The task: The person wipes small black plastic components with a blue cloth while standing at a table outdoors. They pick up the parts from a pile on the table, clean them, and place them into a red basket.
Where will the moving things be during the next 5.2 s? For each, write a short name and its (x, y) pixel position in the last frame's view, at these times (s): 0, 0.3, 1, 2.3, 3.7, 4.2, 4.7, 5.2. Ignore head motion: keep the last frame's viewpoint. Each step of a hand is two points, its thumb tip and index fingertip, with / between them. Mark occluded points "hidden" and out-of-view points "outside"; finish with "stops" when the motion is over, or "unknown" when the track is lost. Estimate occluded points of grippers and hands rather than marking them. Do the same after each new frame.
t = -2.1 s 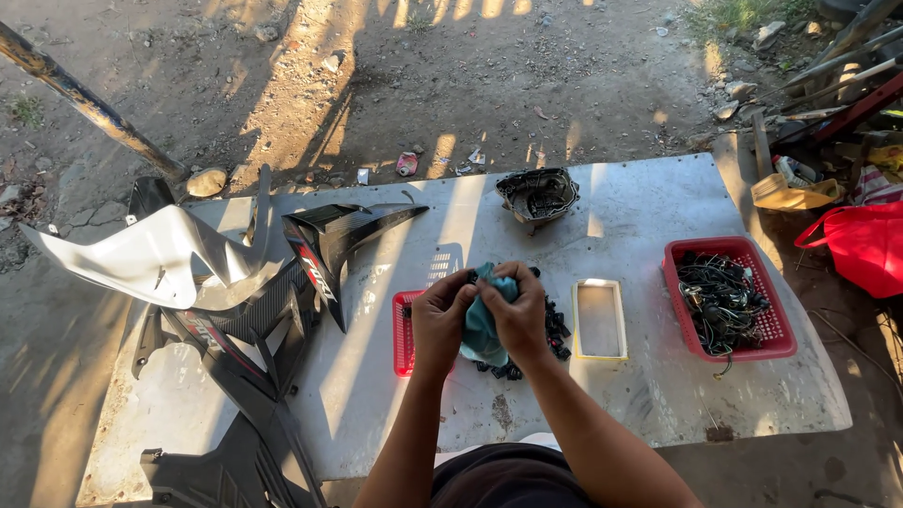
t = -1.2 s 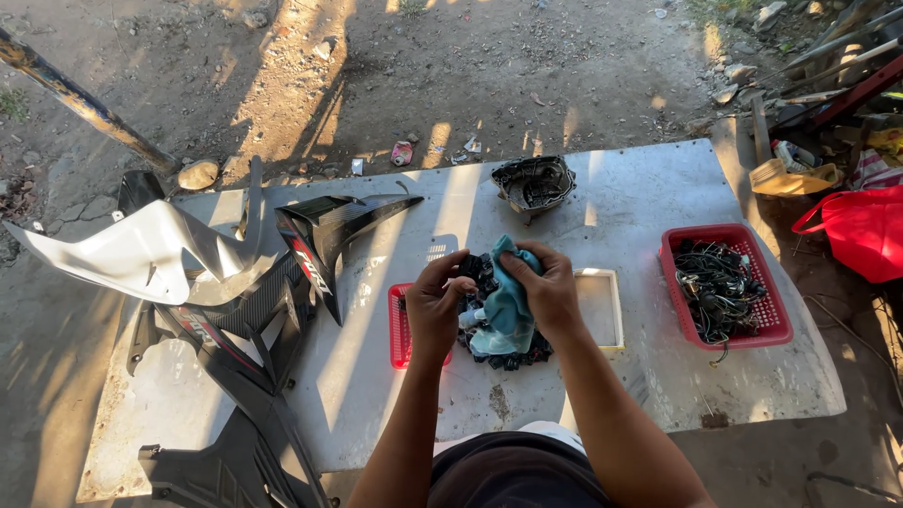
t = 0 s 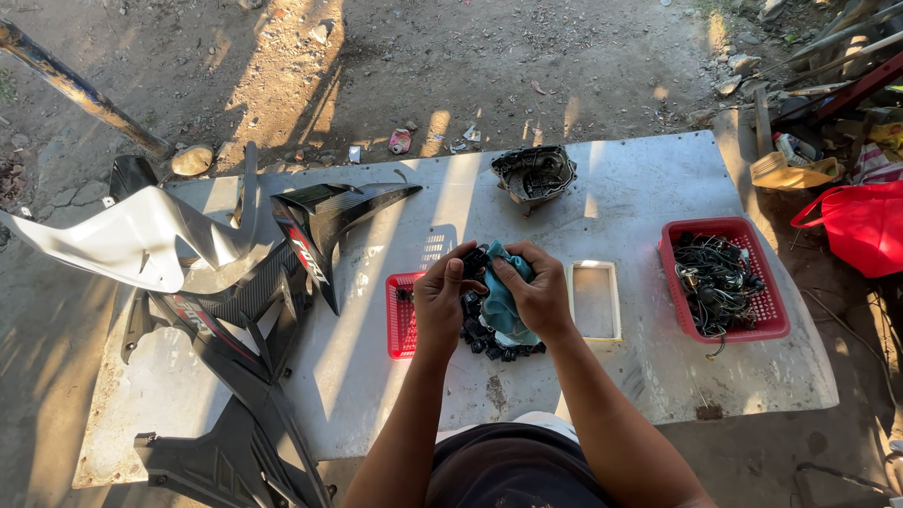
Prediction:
blue cloth: (502, 299) (496, 299) (493, 298) (489, 312) (490, 292) (512, 290) (520, 283) (498, 291)
small black plastic component: (476, 260) (475, 260) hidden (475, 279) hidden (490, 265) (484, 262) (479, 263)
left hand: (456, 258)/(472, 242) (466, 262)/(470, 245) (469, 263)/(470, 256) (471, 279)/(459, 263) (475, 271)/(479, 252) (479, 270)/(478, 246) (471, 269)/(464, 256) (470, 267)/(466, 256)
right hand: (497, 258)/(493, 260) (490, 263)/(486, 264) (483, 272)/(477, 270) (498, 269)/(487, 270) (496, 263)/(485, 250) (549, 236)/(519, 232) (560, 237)/(537, 249) (500, 256)/(501, 229)

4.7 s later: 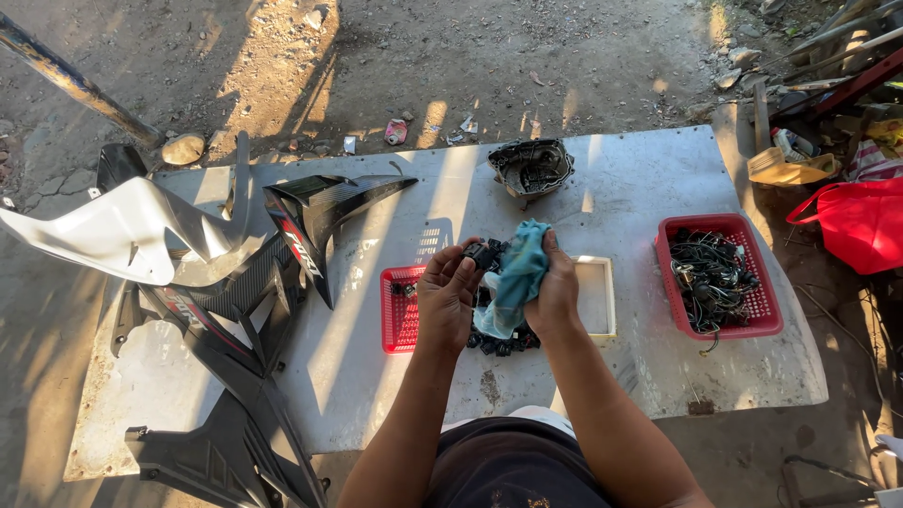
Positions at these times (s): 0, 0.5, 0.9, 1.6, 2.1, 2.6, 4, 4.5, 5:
blue cloth: (515, 277) (493, 285) (489, 302) (490, 296) (493, 308) (496, 301) (484, 318) stops
left hand: (466, 262)/(459, 249) (465, 260)/(461, 249) (477, 271)/(473, 247) (483, 273)/(479, 249) (492, 277)/(486, 253) (490, 276)/(484, 254) (450, 270)/(468, 260) (451, 267)/(466, 258) (449, 265)/(461, 265)
right hand: (556, 231)/(533, 243) (496, 250)/(497, 222) (489, 256)/(484, 224) (492, 254)/(485, 244) (497, 257)/(493, 246) (507, 246)/(494, 249) (474, 277)/(467, 267) (475, 274)/(471, 247) (472, 284)/(463, 262)

